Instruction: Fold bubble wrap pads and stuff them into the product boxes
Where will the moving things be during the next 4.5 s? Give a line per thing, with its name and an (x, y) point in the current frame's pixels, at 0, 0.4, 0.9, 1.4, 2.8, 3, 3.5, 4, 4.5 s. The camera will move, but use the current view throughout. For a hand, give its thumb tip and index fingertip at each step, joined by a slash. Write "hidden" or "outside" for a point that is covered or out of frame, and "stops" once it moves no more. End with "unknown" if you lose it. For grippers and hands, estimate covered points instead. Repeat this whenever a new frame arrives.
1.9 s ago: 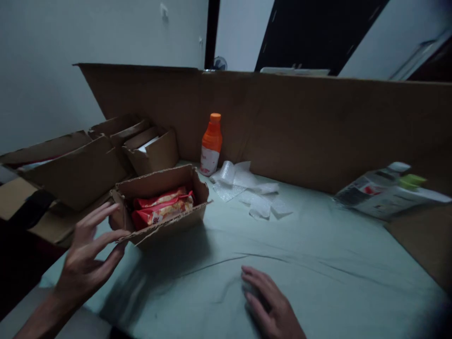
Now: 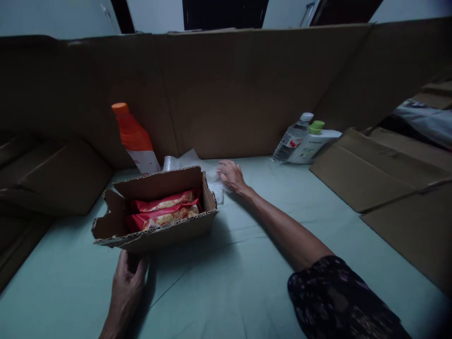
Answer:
bubble wrap pad: (215, 181) (251, 229) (190, 302) (189, 300) (184, 324) (188, 316) outside outside (197, 328)
long bubble wrap sheet with curled end: hidden (236, 191) (250, 211) stops
left hand: (147, 251)/(139, 240) (159, 312)/(147, 283) outside/(190, 329) (173, 330)/(170, 302) (169, 333)/(167, 308) outside/(158, 316) outside/(185, 334) outside/(183, 307) (186, 336)/(187, 305)
right hand: (220, 173)/(215, 171) (268, 250)/(254, 245) outside outside outside/(192, 325) (201, 321)/(195, 313) outside/(189, 310) (199, 322)/(198, 316) (200, 327)/(193, 282)

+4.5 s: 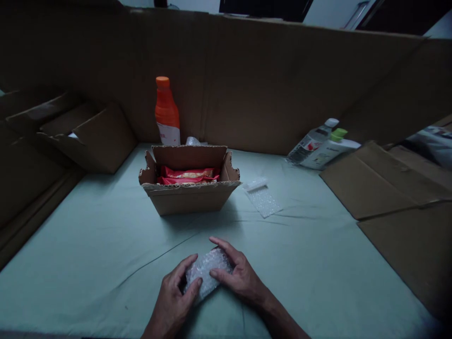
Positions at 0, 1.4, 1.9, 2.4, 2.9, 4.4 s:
cardboard box with red snack packets: (190, 181) (190, 181) (191, 183) (192, 192) (194, 191) (189, 182)
bubble wrap pad: (207, 272) (211, 262) (210, 257) (262, 186) (172, 190) (171, 187)
left hand: (198, 276)/(198, 258) (171, 234)/(170, 213) (166, 202)/(173, 197) (163, 217)/(171, 215) (162, 220)/(171, 217) (148, 216)/(144, 199)
right hand: (211, 271)/(207, 241) (218, 260)/(219, 259) (218, 256)/(219, 257) (274, 190)/(267, 184) (180, 188)/(173, 183) (198, 182)/(192, 182)

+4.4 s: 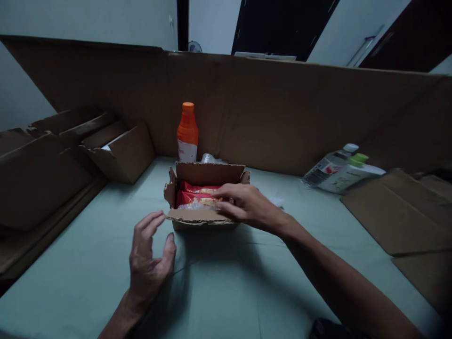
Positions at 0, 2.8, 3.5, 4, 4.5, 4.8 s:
cardboard box with red snack packets: (206, 200) (165, 224) (62, 210) (63, 203) (63, 197) (61, 196)
right hand: (219, 202)/(212, 201) (198, 236)/(195, 214) (126, 232)/(121, 206) (112, 234)/(109, 217) (113, 235)/(113, 224) (113, 244)/(117, 234)

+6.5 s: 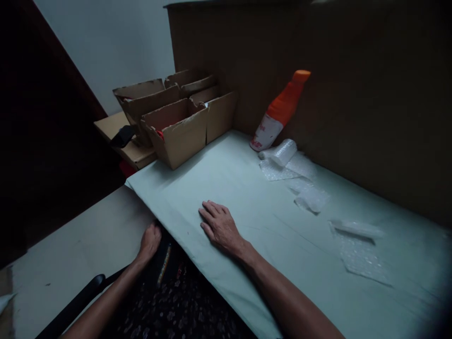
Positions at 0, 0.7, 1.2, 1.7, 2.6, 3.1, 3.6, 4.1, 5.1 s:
long bubble wrap sheet with curled end: (360, 250) (360, 250) (360, 250) (360, 250) (341, 247) (262, 223) (258, 216) stops
small bubble wrap piece: (310, 198) (310, 198) (310, 198) (310, 198) (310, 198) (310, 198) (314, 198) (295, 175) (277, 180)
left hand: (165, 222)/(164, 222) (207, 269)/(209, 259) (192, 294)/(207, 280) (217, 250)/(224, 238) (231, 229)/(237, 224) (230, 226)/(233, 221) (231, 196)/(227, 191) (231, 197)/(229, 193) (233, 197)/(231, 195)

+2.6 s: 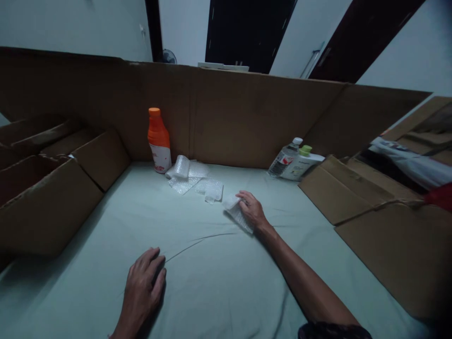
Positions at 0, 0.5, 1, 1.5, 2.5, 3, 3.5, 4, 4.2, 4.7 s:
long bubble wrap sheet with curled end: (238, 213) (186, 237) (181, 232) stops
small bubble wrap piece: (213, 190) (213, 190) (211, 190) (192, 180) (182, 191) (179, 190) (186, 185) stops
left hand: (161, 268)/(165, 258) (157, 268)/(159, 258) (145, 234)/(144, 229) (145, 235)/(145, 231) stops
right hand: (241, 201)/(233, 196) (213, 207)/(209, 199) (217, 196)/(218, 185) (198, 176)/(196, 172) (191, 200)/(188, 187) (187, 203)/(179, 193) (197, 194)/(192, 181) (196, 200)/(193, 188) (197, 200)/(194, 186) (197, 212)/(192, 199)

